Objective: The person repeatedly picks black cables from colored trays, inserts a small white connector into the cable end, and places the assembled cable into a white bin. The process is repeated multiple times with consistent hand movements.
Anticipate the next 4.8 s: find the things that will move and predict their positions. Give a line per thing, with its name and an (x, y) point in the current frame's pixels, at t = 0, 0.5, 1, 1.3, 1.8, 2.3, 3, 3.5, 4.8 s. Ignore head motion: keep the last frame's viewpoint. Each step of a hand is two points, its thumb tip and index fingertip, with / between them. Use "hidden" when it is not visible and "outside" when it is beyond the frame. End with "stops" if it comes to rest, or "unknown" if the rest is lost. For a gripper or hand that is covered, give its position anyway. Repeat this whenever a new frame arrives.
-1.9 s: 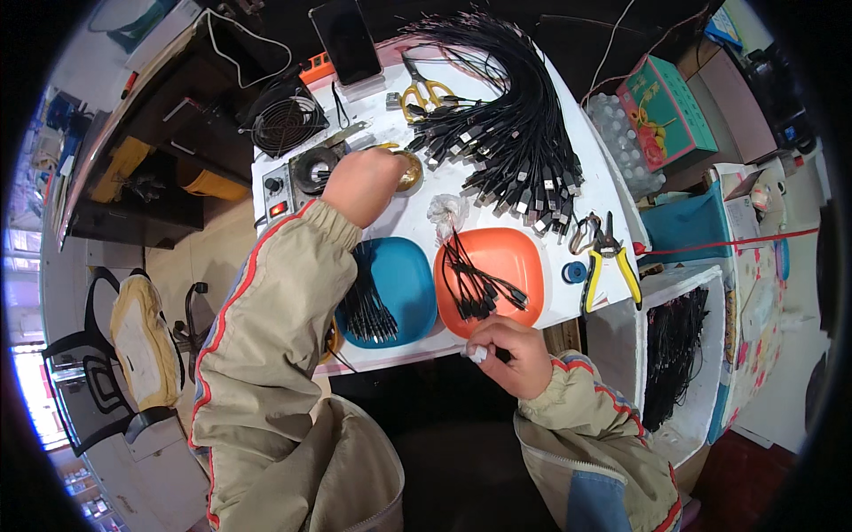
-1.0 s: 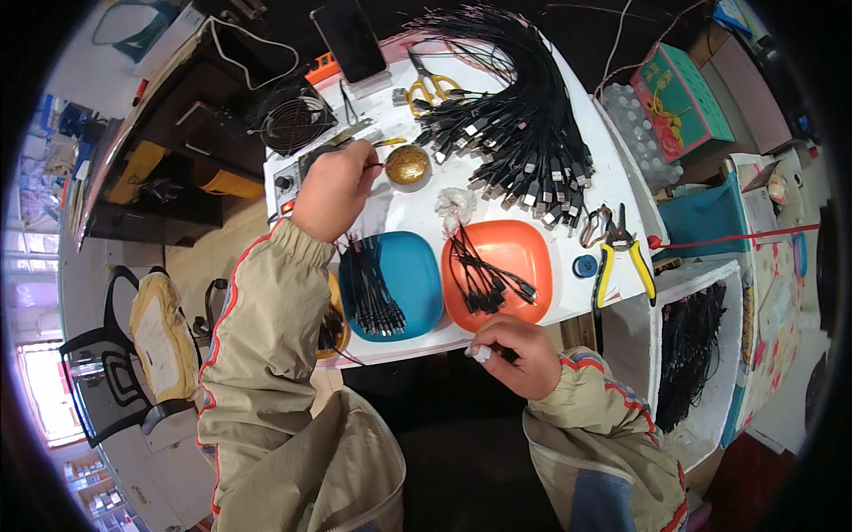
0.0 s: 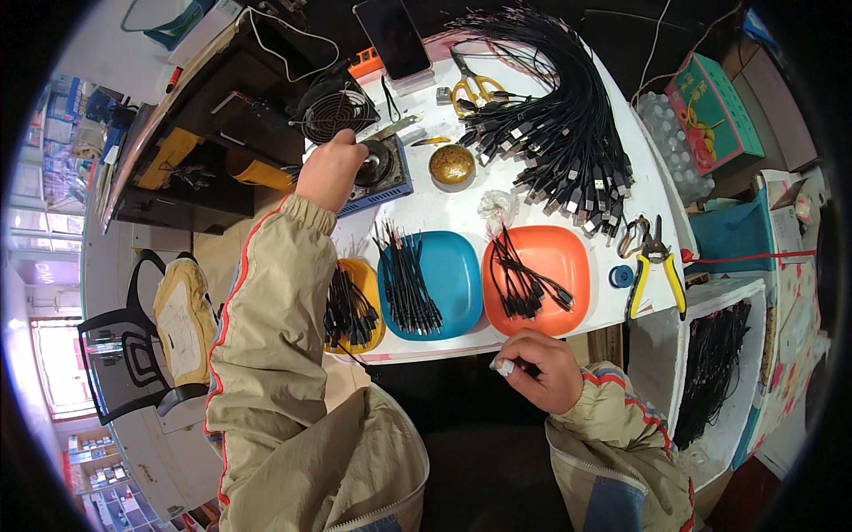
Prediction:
black multi-lead cable assembly: (367, 161) (361, 184) (576, 413) hidden (711, 348) hidden hidden hidden hidden
short black cable: hidden hidden hidden hidden hidden (318, 275) (360, 340) (410, 397) (441, 395)
short black cable: hidden hidden hidden hidden hidden hidden (419, 330) (422, 419) hidden
left hand: (354, 162)/(357, 161) (360, 191)/(359, 184) (496, 419)/(514, 343) (443, 364)/(453, 337) (336, 305)/(332, 299) (324, 277)/(322, 279) (352, 338)/(366, 331) (398, 389)/(420, 379) (434, 393)/(453, 398)
right hand: (507, 370)/(503, 362) (502, 374)/(498, 364) (562, 458)/(547, 441) unknown

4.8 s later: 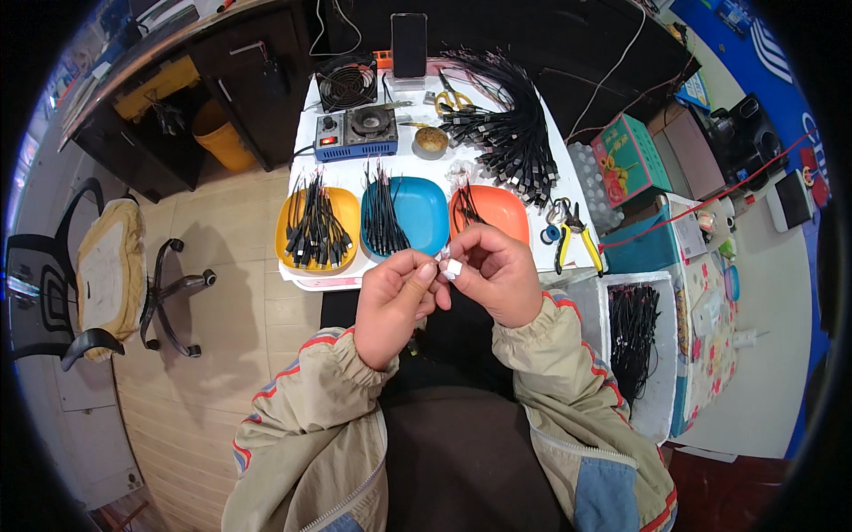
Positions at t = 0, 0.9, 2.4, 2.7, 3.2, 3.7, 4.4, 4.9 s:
short black cable: (437, 267) (437, 271) (443, 258) (451, 253) (456, 254) (463, 270) (459, 270) (453, 265)
left hand: (430, 265)/(444, 274) (426, 272)/(441, 280) (437, 243)/(450, 234) (445, 253)/(455, 245) (450, 258)/(461, 256) (454, 275)/(466, 278) (453, 275)/(460, 282) (449, 272)/(457, 277)
right hand: (448, 272)/(452, 260) (451, 264)/(448, 260) (449, 282)/(453, 277) (469, 267)/(475, 254) (471, 255)/(469, 247) (478, 258)/(459, 249) (509, 115)/(520, 116) (516, 120)/(535, 120)

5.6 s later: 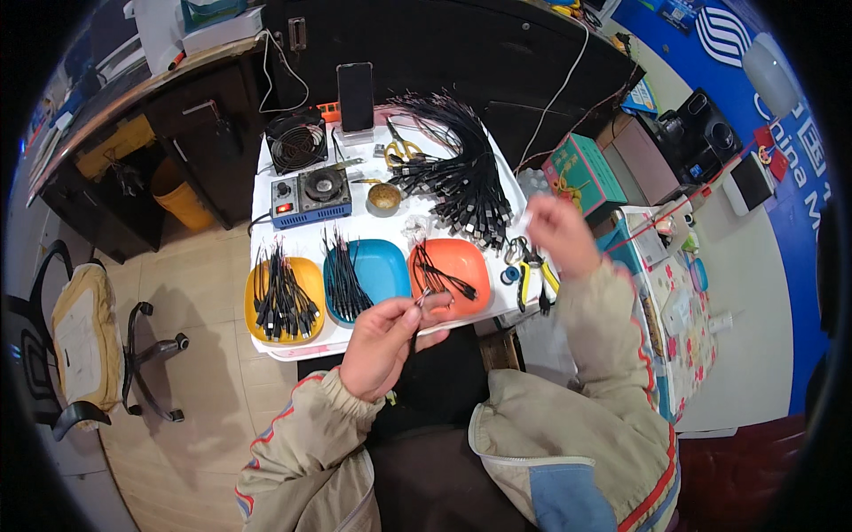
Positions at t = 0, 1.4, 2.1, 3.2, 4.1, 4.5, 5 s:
short black cable: (417, 317) (420, 326) (420, 329) (423, 333) (432, 354) (427, 341) (424, 343)
left hand: (414, 309)/(429, 315) (413, 329)/(426, 323) (415, 332)/(427, 326) (415, 338)/(427, 333) (427, 360)/(443, 357) (421, 349)/(434, 345) (420, 350)/(429, 351)
right hand: (520, 227)/(528, 236) (434, 323)/(432, 313) (431, 325)/(430, 316) (439, 327)/(433, 315) (440, 340)/(422, 330) (431, 329)/(426, 313) (437, 324)/(436, 335)

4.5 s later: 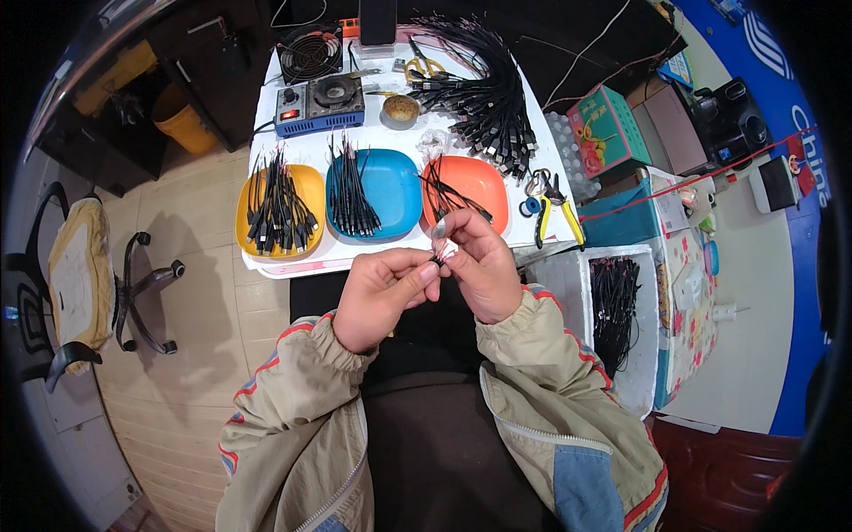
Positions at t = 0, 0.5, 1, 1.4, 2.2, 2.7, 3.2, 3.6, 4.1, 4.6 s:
short black cable: (437, 262) (433, 264) (440, 271) (433, 299) (434, 290) (439, 299) (428, 301) (431, 309) (426, 314) (422, 297)
left hand: (430, 271)/(444, 268) (428, 272)/(438, 275) (433, 276)/(442, 283) (423, 301)/(432, 311) (427, 302)/(425, 291) (432, 312)/(432, 303) (422, 309)/(429, 305) (420, 311)/(430, 307) (413, 316)/(427, 310) (413, 301)/(422, 295)
right hand: (443, 248)/(438, 230) (451, 243)/(448, 256) (467, 237)/(463, 250) (457, 305)/(457, 277) (459, 285)/(463, 274) (460, 300)/(464, 284) (451, 304)/(449, 276) (462, 305)/(456, 295) (446, 323)/(448, 300) (449, 297)/(444, 282)

